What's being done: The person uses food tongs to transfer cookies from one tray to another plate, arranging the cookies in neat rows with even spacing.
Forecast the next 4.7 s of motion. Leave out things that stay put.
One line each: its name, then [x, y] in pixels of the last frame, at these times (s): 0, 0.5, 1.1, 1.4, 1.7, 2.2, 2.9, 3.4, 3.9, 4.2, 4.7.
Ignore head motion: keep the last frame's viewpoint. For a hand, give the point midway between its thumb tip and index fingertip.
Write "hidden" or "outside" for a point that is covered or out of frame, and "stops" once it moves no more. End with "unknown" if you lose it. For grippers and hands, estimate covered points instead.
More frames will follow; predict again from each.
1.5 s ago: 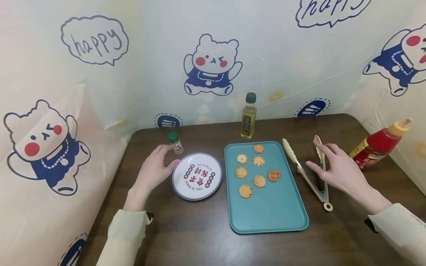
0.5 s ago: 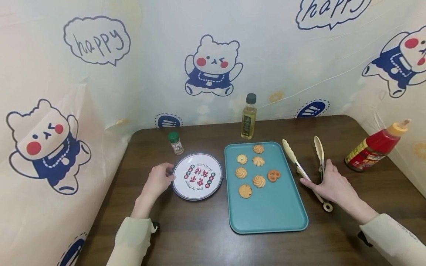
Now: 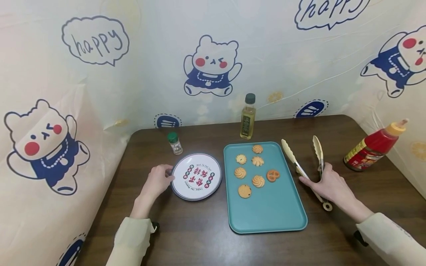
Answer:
metal food tongs with cream tips: [310, 171] [313, 165] [311, 160] [303, 157] [290, 158] [282, 157] [282, 157] [282, 157] [280, 155] [273, 154] [255, 156]
round golden swirl cookie: [258, 149] [258, 149] [258, 149] [258, 149] [258, 149] [258, 149] [257, 149] [258, 148] [254, 146] [247, 146] [228, 149]
right hand: [307, 176] [311, 167] [309, 160] [299, 158] [289, 159] [281, 158] [280, 156] [280, 156] [278, 155] [272, 155] [252, 157]

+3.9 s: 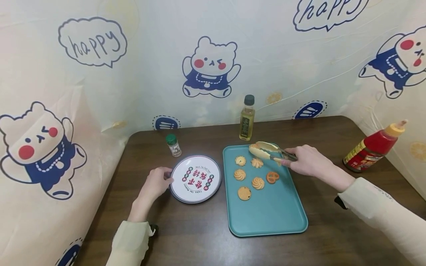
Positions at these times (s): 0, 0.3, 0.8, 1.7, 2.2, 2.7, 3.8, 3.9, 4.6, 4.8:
metal food tongs with cream tips: [280, 157] [273, 156] [255, 157] [224, 165] [218, 168] [214, 169] [226, 160] [230, 158] [273, 155] [282, 158]
round golden swirl cookie: [254, 148] [246, 148] [228, 150] [199, 160] [194, 163] [191, 165] stops
right hand: [278, 156] [271, 156] [252, 158] [220, 166] [214, 169] [210, 170] [221, 161] [226, 161] [270, 157] [280, 159]

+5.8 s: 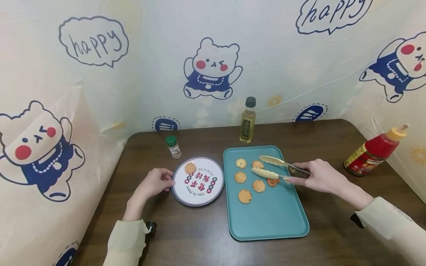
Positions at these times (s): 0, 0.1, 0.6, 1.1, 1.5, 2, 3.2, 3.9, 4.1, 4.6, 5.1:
metal food tongs with cream tips: [286, 172] [286, 172] [285, 172] [284, 170] [278, 166] [272, 161] [225, 166] [229, 169] [228, 169] [228, 168] [236, 164]
leaf-shaped ridged cookie: [258, 165] [258, 165] [257, 164] [256, 162] [250, 157] [244, 152] [201, 163] [205, 166] stops
right hand: [285, 173] [285, 173] [285, 173] [284, 171] [276, 166] [270, 160] [223, 168] [228, 169] [228, 169] [228, 169] [234, 164]

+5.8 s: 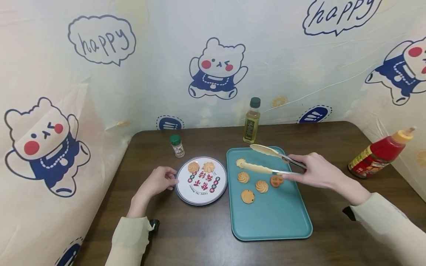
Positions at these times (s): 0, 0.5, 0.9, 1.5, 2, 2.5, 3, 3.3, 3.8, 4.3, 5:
metal food tongs with cream tips: [280, 166] [305, 179] [310, 185] [309, 185] [309, 184] [307, 178] [286, 169] [268, 167] [244, 168] [225, 170] [212, 175]
brown pretzel-shaped cookie: [277, 181] [277, 181] [277, 181] [276, 180] [276, 180] [274, 173] [254, 166] [239, 166] [218, 169] [200, 173] [188, 179]
right hand: [279, 167] [305, 181] [311, 186] [310, 186] [310, 186] [307, 181] [285, 171] [269, 169] [245, 168] [225, 171] [211, 175]

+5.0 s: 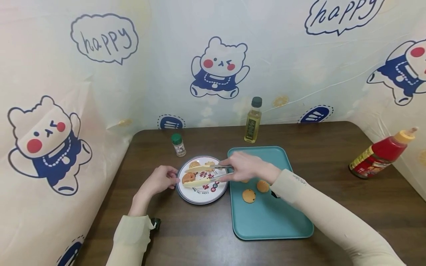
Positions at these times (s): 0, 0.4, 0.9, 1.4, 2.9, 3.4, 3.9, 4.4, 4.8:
metal food tongs with cream tips: [214, 174] [213, 174] [213, 174] [213, 172] [264, 160] [268, 162] stops
right hand: [212, 174] [211, 174] [210, 174] [211, 171] [262, 160] [267, 162] stops

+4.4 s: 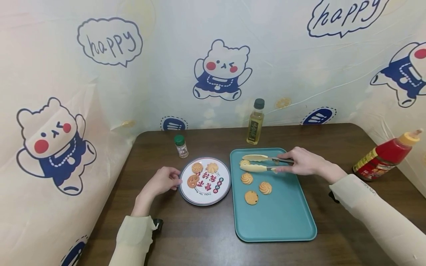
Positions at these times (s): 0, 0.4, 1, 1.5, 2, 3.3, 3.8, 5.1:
metal food tongs with cream tips: [271, 165] [271, 162] [260, 162] [244, 166] [234, 172] [232, 175] [232, 174] [265, 169]
pale yellow ring cookie: [244, 163] [244, 161] [233, 161] [218, 169] [209, 177] stops
right hand: [270, 164] [271, 162] [260, 162] [244, 167] [233, 174] [230, 175] [231, 175] [265, 169]

